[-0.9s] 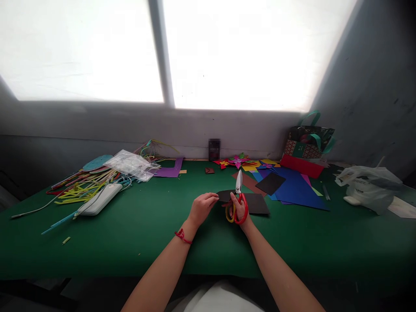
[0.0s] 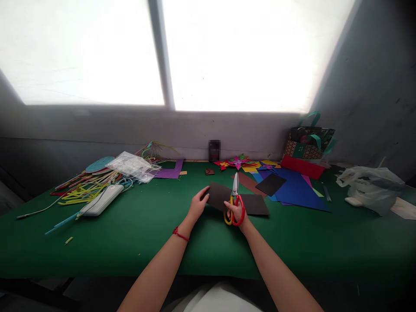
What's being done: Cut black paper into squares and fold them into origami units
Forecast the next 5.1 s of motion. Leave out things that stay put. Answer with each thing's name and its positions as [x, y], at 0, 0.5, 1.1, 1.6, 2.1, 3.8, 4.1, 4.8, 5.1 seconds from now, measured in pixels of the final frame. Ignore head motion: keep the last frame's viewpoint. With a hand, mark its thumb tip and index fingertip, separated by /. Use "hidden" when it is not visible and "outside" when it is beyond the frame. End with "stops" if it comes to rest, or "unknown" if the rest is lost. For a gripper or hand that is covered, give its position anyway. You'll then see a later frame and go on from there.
red and yellow scissors: [235, 201] [238, 200] [241, 200] [239, 198] [240, 199] [248, 197] [227, 198] [226, 202] [226, 202]
black paper sheet: [219, 197] [221, 197] [223, 196] [222, 196] [212, 195] [211, 185] [204, 163] [216, 165] [218, 168]
left hand: [209, 193]/[209, 185] [220, 209]/[213, 187] [216, 205]/[215, 189] [214, 198]/[215, 192] [201, 189]/[203, 188] [203, 191]/[204, 192] [200, 172]/[197, 166] [211, 171]/[213, 176] [213, 173]/[215, 178]
right hand: [225, 200]/[230, 205] [227, 199]/[234, 206] [229, 198]/[233, 203] [230, 198]/[235, 204] [228, 199]/[234, 204] [240, 195]/[239, 204] [222, 194]/[222, 201] [223, 197]/[220, 208] [222, 197]/[219, 208]

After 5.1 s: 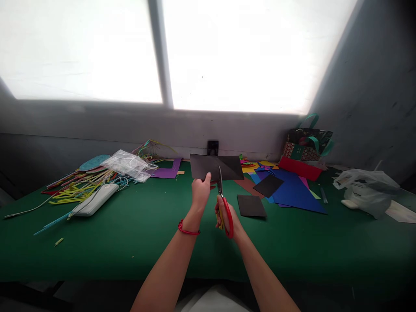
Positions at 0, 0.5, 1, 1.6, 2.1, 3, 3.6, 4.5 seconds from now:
left hand: [210, 173]/[212, 179] [208, 175]/[208, 186] [209, 175]/[211, 184] [208, 176]/[210, 186] [209, 176]/[209, 187] [209, 176]/[211, 185] [210, 176]/[213, 183] [211, 178]/[212, 187]

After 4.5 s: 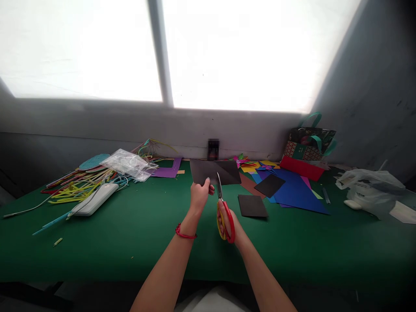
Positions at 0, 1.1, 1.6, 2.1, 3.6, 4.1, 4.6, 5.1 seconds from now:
red and yellow scissors: [222, 207] [227, 205] [227, 206] [227, 206] [227, 208] [232, 206] [252, 199] [274, 206]
black paper sheet: [214, 172] [227, 182] [224, 183] [225, 184] [219, 184] [207, 181] [217, 189] [227, 194]
left hand: [211, 179]/[212, 187] [218, 187]/[219, 196] [218, 187]/[218, 197] [218, 188]/[218, 198] [221, 192]/[220, 201] [208, 187]/[208, 196] [220, 190]/[219, 197] [242, 205]/[240, 197]
right hand: [219, 203]/[218, 216] [222, 199]/[220, 210] [223, 201]/[220, 213] [223, 202]/[221, 214] [226, 201]/[221, 215] [233, 198]/[227, 213] [256, 191]/[246, 204] [280, 197]/[270, 205]

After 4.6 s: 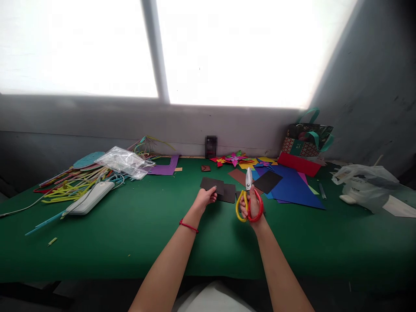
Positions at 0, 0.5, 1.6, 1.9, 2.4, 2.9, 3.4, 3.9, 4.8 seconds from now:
red and yellow scissors: [249, 196] [271, 202] [248, 192] [250, 193] [242, 195] [248, 195] [251, 195] stops
black paper sheet: [212, 186] [222, 191] stops
black paper sheet: [248, 201] [251, 202] [216, 182] [224, 193] [221, 193] [225, 193] [227, 194] [230, 194] [226, 203]
left hand: [217, 187]/[217, 194] [239, 201]/[238, 194] [209, 191]/[209, 185] [214, 197]/[222, 194] [210, 202]/[213, 185] [220, 205]/[216, 185] [215, 197]/[211, 182] [213, 199]/[216, 196] [218, 200]/[221, 198]
right hand: [254, 188]/[243, 200] [277, 193]/[267, 202] [249, 183]/[243, 191] [247, 188]/[244, 194] [231, 193]/[234, 199] [236, 191]/[239, 198] [239, 190]/[241, 197] [241, 191]/[241, 194] [241, 190]/[241, 193]

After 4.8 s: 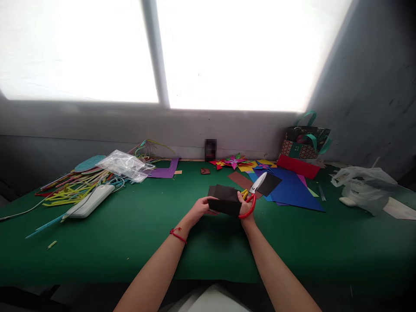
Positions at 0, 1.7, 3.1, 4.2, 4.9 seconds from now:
red and yellow scissors: [250, 195] [237, 198] [237, 197] [238, 198] [243, 197]
black paper sheet: [224, 205] [219, 203] [220, 204] [222, 204] [222, 192]
left hand: [217, 203]/[220, 200] [209, 193]/[208, 186] [207, 193]/[213, 192] [210, 194]/[216, 195] [198, 187]/[212, 189]
right hand: [240, 192]/[240, 195] [229, 195]/[226, 198] [229, 196]/[229, 202] [230, 196]/[236, 208] [232, 194]/[235, 201]

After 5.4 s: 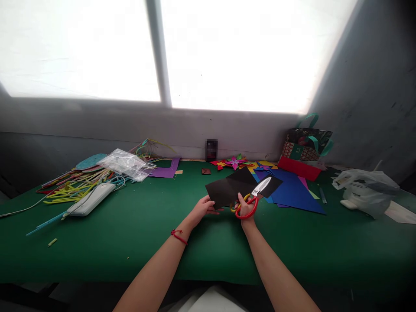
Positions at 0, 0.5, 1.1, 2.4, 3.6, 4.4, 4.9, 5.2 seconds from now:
red and yellow scissors: [251, 198] [244, 197] [231, 215] [229, 210] stops
black paper sheet: [231, 188] [217, 175] [212, 161] [224, 171] stops
left hand: [218, 201]/[220, 196] [202, 183]/[202, 182] [193, 171]/[193, 173] [202, 177]/[205, 175] [200, 178]/[202, 181] stops
right hand: [239, 193]/[243, 200] [238, 191]/[234, 198] [227, 210]/[222, 217] [229, 204]/[221, 215] stops

